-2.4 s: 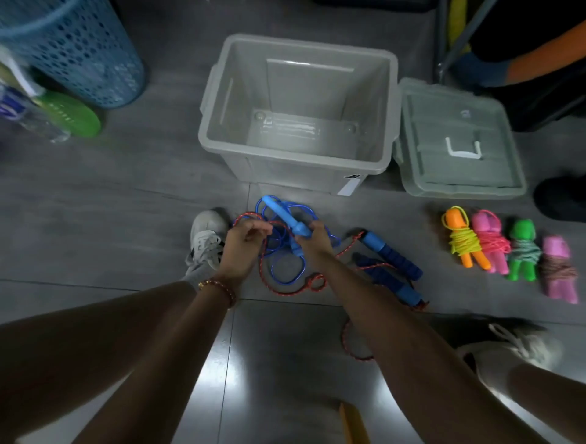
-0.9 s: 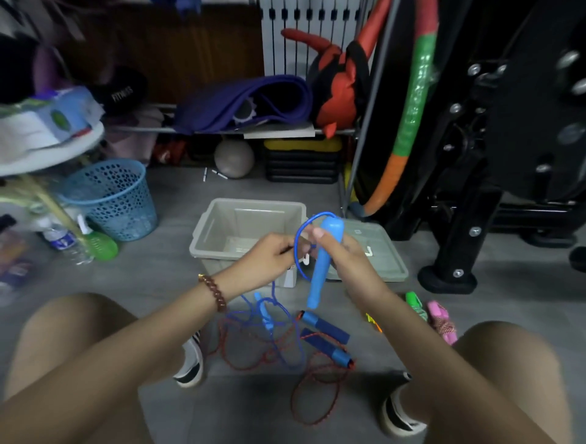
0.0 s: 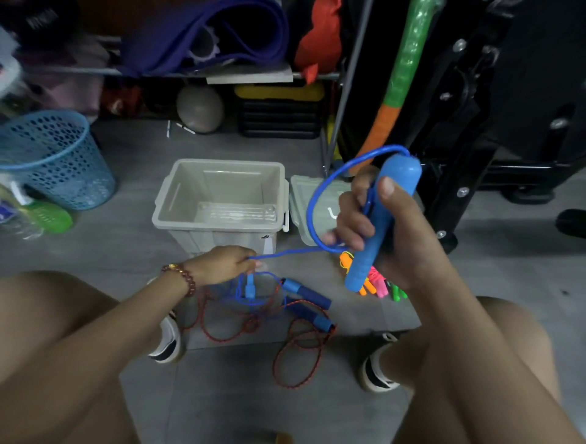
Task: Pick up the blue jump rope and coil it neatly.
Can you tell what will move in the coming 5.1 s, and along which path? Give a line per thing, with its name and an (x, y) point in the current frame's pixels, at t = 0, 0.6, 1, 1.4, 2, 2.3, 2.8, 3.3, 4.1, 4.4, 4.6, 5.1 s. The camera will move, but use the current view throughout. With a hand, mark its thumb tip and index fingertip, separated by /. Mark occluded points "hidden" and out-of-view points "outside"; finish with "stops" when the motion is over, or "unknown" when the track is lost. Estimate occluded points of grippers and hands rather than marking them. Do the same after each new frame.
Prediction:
blue jump rope with light blue handles: (377, 215) (282, 244) (346, 218) (352, 215) (320, 227) (375, 223) (292, 262) (368, 235) (271, 282) (314, 253) (340, 242) (372, 221)
left hand: (265, 264)/(249, 275) (266, 235)/(265, 241) (267, 277)/(266, 288) (242, 240)/(242, 247) (275, 227)/(265, 235) (258, 282)/(258, 291) (281, 261)/(288, 264) (257, 280)/(258, 292) (251, 206)/(254, 201) (263, 232)/(268, 231) (294, 302)/(308, 281) (289, 265)/(294, 270)
right hand: (371, 176)/(357, 203) (263, 260)/(273, 236) (319, 196)/(307, 188) (323, 202)/(333, 204) (293, 217)/(287, 207) (369, 176)/(373, 186) (275, 270)/(280, 246) (367, 182)/(367, 195) (251, 293)/(252, 289) (291, 237)/(300, 239) (317, 212)/(325, 217) (364, 184)/(366, 185)

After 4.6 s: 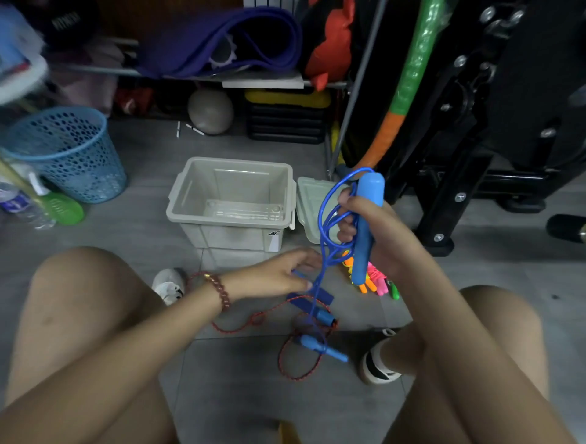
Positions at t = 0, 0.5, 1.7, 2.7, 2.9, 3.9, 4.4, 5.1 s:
blue jump rope with light blue handles: (355, 229) (383, 212) (335, 231) (301, 250) (300, 245) (310, 221) (307, 219) (292, 219)
left hand: (310, 284)/(323, 266) (305, 252)/(308, 258) (302, 229)/(305, 208) (268, 196)/(280, 196) (255, 182)/(267, 181) (311, 222)/(311, 193) (307, 219)/(298, 194) (270, 178)/(260, 166)
right hand: (336, 201)/(345, 204) (378, 178)/(380, 178) (311, 208)/(312, 204) (286, 258)/(280, 242) (292, 245)/(292, 226) (303, 200)/(311, 190) (301, 212)/(307, 189) (283, 220)/(284, 175)

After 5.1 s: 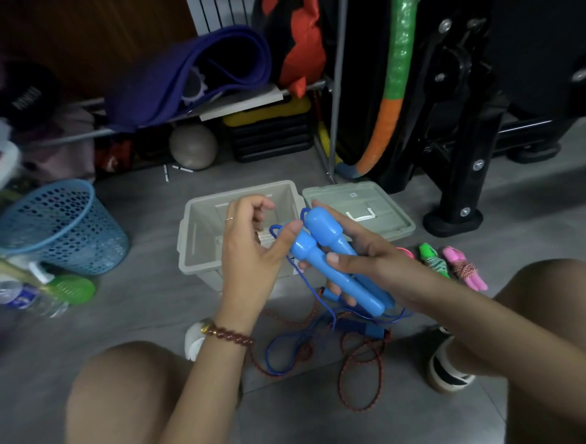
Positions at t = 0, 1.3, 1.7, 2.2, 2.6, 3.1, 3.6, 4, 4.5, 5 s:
blue jump rope with light blue handles: (334, 258) (326, 269) (329, 273) (331, 277) (325, 276) (325, 247) (338, 212) (326, 255) (338, 283) (354, 245)
left hand: (297, 217)/(279, 206) (317, 228)/(300, 230) (305, 218)/(288, 242) (303, 229)/(298, 240) (295, 231)/(287, 242) (253, 203)/(283, 191) (354, 251)/(356, 275) (337, 265)/(320, 267) (334, 277)/(305, 268) (274, 210)/(320, 210)
right hand: (324, 261)/(309, 208) (335, 304)/(306, 225) (346, 313)/(303, 243) (339, 284)/(305, 232) (333, 303)/(300, 232) (339, 267)/(315, 206) (345, 232)/(346, 174) (357, 265)/(310, 227) (357, 294)/(324, 255) (376, 268)/(335, 231)

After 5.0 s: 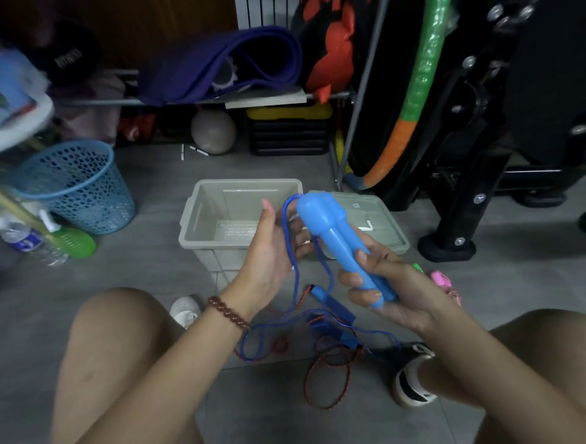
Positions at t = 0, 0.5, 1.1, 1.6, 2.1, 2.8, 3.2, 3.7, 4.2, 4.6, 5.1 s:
blue jump rope with light blue handles: (339, 240) (335, 236) (327, 299) (333, 337) (353, 297) (396, 224) (425, 209) (407, 223) (398, 224) (397, 224) (409, 220)
left hand: (275, 197)/(317, 205) (338, 255)/(329, 267) (321, 296)/(329, 283) (346, 318)/(335, 299) (339, 279)/(339, 275) (328, 253)/(335, 263) (321, 257)/(326, 274) (318, 260)/(306, 270) (295, 263)/(294, 270) (295, 252)/(295, 275) (302, 252)/(310, 270)
right hand: (353, 260)/(325, 224) (341, 252)/(344, 201) (341, 306)/(325, 276) (352, 343)/(338, 321) (376, 320)/(372, 289) (408, 244)/(411, 196) (433, 226)/(443, 193) (410, 236)/(418, 206) (404, 239)/(408, 210) (401, 239)/(405, 213) (412, 231)/(411, 203)

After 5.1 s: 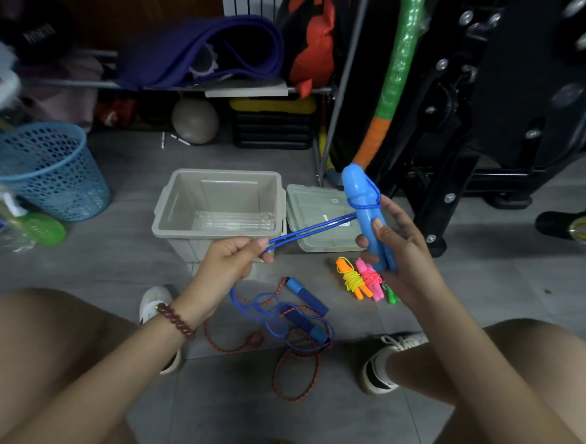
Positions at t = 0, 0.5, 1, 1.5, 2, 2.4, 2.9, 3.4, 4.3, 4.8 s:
blue jump rope with light blue handles: (366, 211) (367, 215) (356, 224) (309, 248) (286, 305) (332, 234) (366, 212) (378, 199) (308, 291) (274, 328)
left hand: (264, 240)/(271, 257) (275, 261)/(276, 280) (269, 252)/(269, 275) (298, 262)/(282, 266) (296, 249)/(285, 243) (318, 252)/(314, 262) (318, 245)/(318, 267) (309, 261)/(316, 276) (297, 261)/(271, 267) (281, 248)/(253, 253)
right hand: (369, 221)/(371, 195) (369, 225)/(371, 198) (362, 235)/(367, 208) (318, 264)/(322, 244) (300, 319)/(295, 286) (339, 262)/(347, 212) (366, 230)/(380, 198) (380, 221)/(396, 192) (327, 300)/(320, 273) (288, 336)/(286, 301)

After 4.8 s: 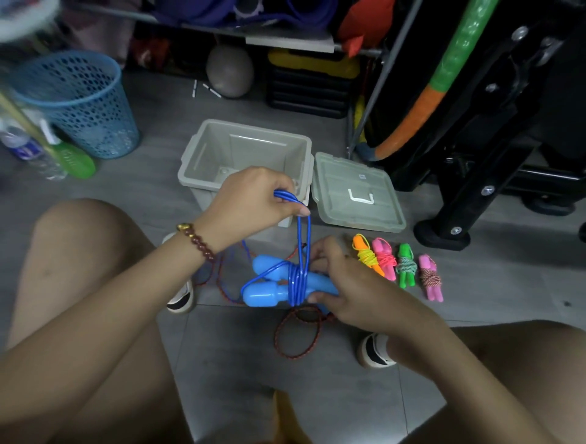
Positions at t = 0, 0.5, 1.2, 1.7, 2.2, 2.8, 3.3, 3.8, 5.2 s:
blue jump rope with light blue handles: (293, 284) (346, 230) (355, 214) (368, 199) (404, 190) (314, 267) (299, 274) (424, 165) (303, 273)
left hand: (311, 207)/(283, 208) (313, 207)/(320, 207) (338, 226)/(316, 249) (321, 232)/(302, 253) (313, 241)/(294, 257) (324, 207)/(301, 203) (312, 191)/(292, 197) (321, 213)/(304, 234) (321, 210)/(318, 214)
right hand: (306, 295)/(309, 260) (358, 259)/(361, 214) (359, 234)/(372, 206) (372, 220)/(394, 197) (410, 207)/(433, 201) (331, 271)/(326, 243) (319, 287)/(333, 273) (423, 193)/(428, 194) (323, 285)/(335, 271)

